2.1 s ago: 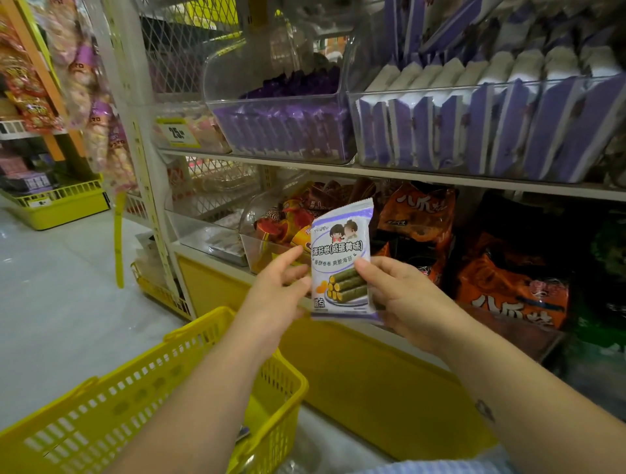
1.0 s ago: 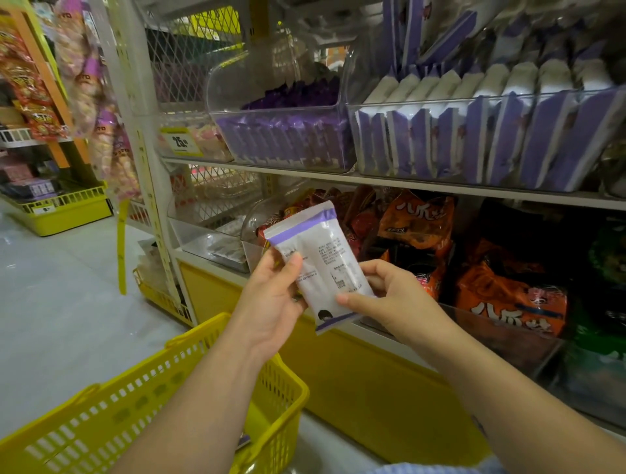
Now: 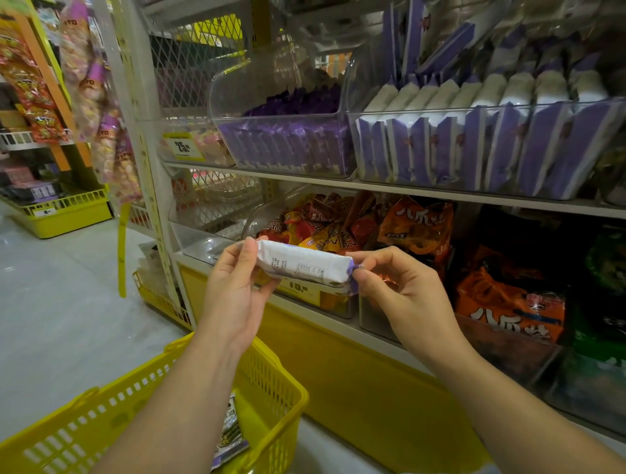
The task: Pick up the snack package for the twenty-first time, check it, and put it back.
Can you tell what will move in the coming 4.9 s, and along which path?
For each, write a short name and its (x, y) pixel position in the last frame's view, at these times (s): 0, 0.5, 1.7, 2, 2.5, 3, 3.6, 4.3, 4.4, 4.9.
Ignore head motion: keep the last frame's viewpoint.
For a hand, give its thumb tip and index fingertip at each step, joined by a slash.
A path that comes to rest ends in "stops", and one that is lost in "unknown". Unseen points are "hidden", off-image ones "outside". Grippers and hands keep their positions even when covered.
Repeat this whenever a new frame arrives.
white and purple seaweed roll packet: (305, 266) (322, 275) (332, 282) (333, 284) (317, 275) (341, 287) (338, 294) (355, 287) (353, 258) (475, 4)
left hand: (253, 243)/(259, 247) (264, 242)/(283, 248) (282, 262)/(290, 267) (311, 273)/(310, 261) (319, 286)/(282, 234) (327, 286)/(321, 243) (305, 267)/(314, 264) (362, 283)/(366, 252) (352, 250)/(359, 227) outside/(463, 31)
right hand: (354, 272)/(356, 279) (378, 247)/(374, 260) (369, 267)/(352, 268) (366, 250)/(362, 267) (333, 277)/(344, 284) (339, 268)/(321, 249) (336, 279)/(316, 267) (345, 255)/(364, 212) (359, 236)/(375, 180) (480, 57)/outside

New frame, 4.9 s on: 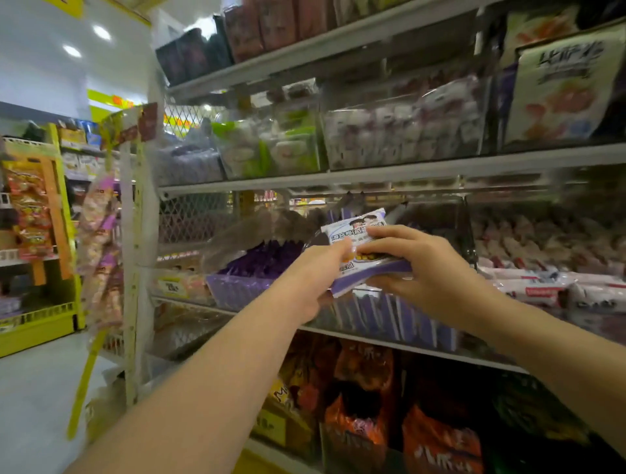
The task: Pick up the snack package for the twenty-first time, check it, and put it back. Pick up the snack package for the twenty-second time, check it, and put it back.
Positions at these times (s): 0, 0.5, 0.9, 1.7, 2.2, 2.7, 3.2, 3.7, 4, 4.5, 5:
white and purple seaweed roll packet: (364, 250) (408, 227) (389, 224) (384, 218) (385, 209) (383, 210) (385, 208) (390, 208) (384, 221) (373, 244) (373, 244)
white and purple seaweed roll packet: hidden hidden hidden hidden hidden hidden (417, 243) (429, 222) (387, 224) (280, 344) (292, 450)
white and purple snack packet: (373, 227) (372, 221) (371, 216) hidden hidden hidden hidden hidden hidden (355, 239) (355, 239)
left hand: (350, 240)/(363, 256) (380, 239)/(392, 222) (361, 234)/(374, 212) (385, 232)/(387, 207) (400, 235)/(409, 232) (395, 235)/(390, 243) (392, 239)/(391, 242) (389, 245)/(399, 227) (359, 219)/(357, 243) (288, 337)/(291, 320) (291, 417)/(293, 405)
right hand: (368, 282)/(350, 247) (410, 232)/(396, 218) (398, 221)/(383, 213) (411, 227)/(415, 228) (414, 247)/(412, 249) (414, 258)/(410, 262) (412, 225)/(406, 229) (433, 198)/(434, 204) (406, 205)/(405, 210) (289, 367)/(300, 314) (299, 415)/(291, 407)

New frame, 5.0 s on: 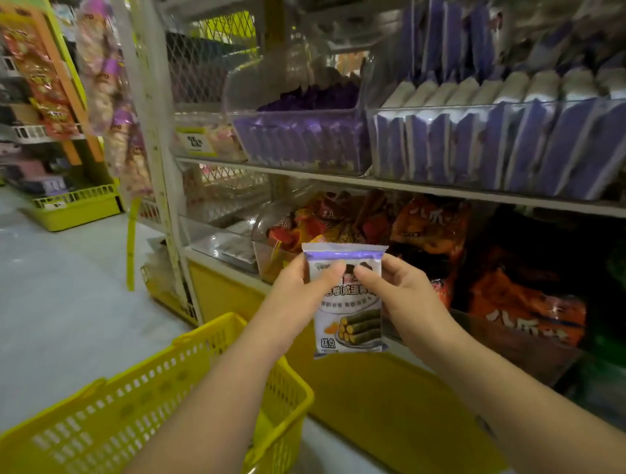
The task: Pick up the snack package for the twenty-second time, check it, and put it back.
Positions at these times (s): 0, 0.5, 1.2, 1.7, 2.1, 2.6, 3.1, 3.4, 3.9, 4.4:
white and purple seaweed roll packet: (346, 299) (351, 310) (371, 290) (347, 271) (364, 275) (359, 272) (359, 272) (364, 273) (361, 263) (341, 269)
left hand: (348, 265)/(347, 257) (328, 255)/(343, 266) (364, 314)/(369, 274) (320, 290)/(340, 247) (340, 273)/(316, 219) (317, 259)/(325, 265) (302, 263)/(311, 271) (313, 250)/(320, 237) (348, 281)/(353, 259) (317, 266)/(314, 225)
right hand: (355, 266)/(344, 259) (360, 270)/(343, 269) (406, 250)/(383, 244) (372, 272)/(363, 245) (405, 244)/(389, 245) (392, 258)/(381, 255) (387, 262)/(374, 260) (390, 264)/(384, 252) (402, 240)/(378, 233) (370, 272)/(350, 255)

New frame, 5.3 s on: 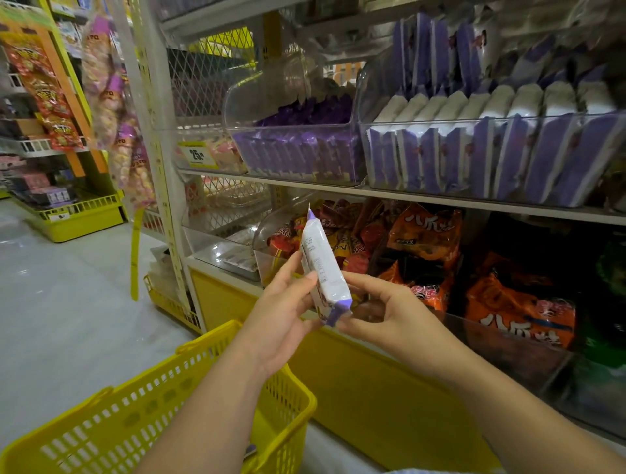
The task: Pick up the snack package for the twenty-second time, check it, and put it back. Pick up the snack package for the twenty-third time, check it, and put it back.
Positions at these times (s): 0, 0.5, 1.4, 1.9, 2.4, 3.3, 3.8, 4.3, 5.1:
white and purple seaweed roll packet: (324, 268) (351, 282) (342, 290) (393, 199) (510, 12) (516, 23) (515, 29) (530, 27) (553, 6)
left hand: (321, 276)/(315, 245) (361, 316)/(328, 243) (327, 263)/(326, 253) (390, 234)/(363, 186) (504, 42)/outside (516, 27)/(509, 0) (496, 53)/(520, 22) (506, 55)/(534, 13) (491, 21)/(501, 7)
right hand: (333, 325)/(324, 272) (351, 286)/(339, 277) (326, 313)/(326, 273) (408, 220)/(414, 169) (571, 26)/(552, 34) (527, 68)/(523, 55) (525, 75)/(513, 58) (506, 50)/(485, 18) (529, 10)/outside

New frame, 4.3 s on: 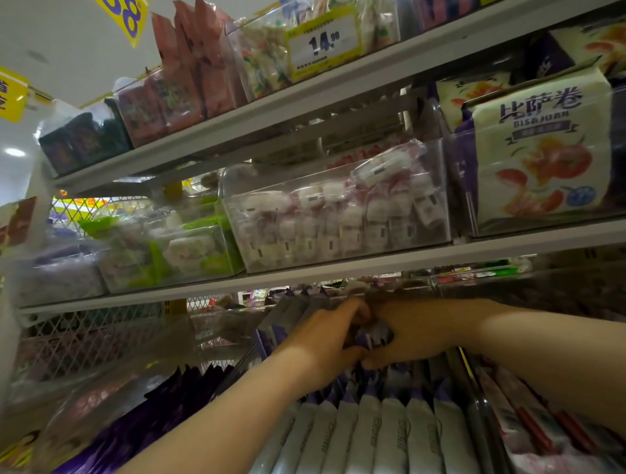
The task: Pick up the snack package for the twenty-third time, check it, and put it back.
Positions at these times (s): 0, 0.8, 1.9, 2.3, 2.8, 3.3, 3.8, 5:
white and purple seaweed roll packet: (374, 332) (382, 325) (359, 333) (353, 351) hidden hidden hidden hidden
left hand: (364, 350)/(373, 317) (340, 324)/(347, 307) (333, 328)/(338, 313) (328, 358)/(331, 337) (336, 382)/(344, 351) (339, 353)/(347, 336) (342, 372)/(354, 325) (375, 362)/(381, 344)
right hand: (358, 363)/(334, 324) (364, 330)/(359, 314) (345, 319)/(342, 322) (343, 361)/(334, 336) (366, 403)/(343, 355) (388, 353)/(384, 340) (384, 357)/(368, 327) (401, 373)/(405, 371)

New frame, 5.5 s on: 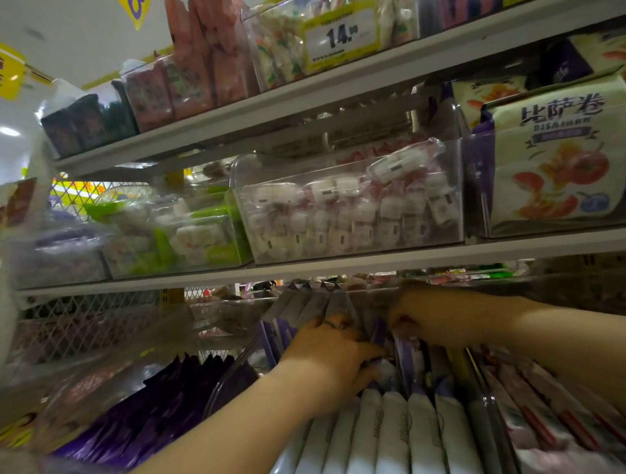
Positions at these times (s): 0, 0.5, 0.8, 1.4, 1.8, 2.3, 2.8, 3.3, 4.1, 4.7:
white and purple seaweed roll packet: (409, 354) (419, 350) (360, 420) outside outside outside outside outside outside outside
left hand: (378, 364)/(384, 342) (380, 371)/(385, 332) (303, 351)/(349, 398) outside outside outside outside outside outside outside
right hand: (395, 323)/(394, 334) (413, 305)/(414, 315) (416, 421)/(427, 470) outside outside outside outside outside outside outside

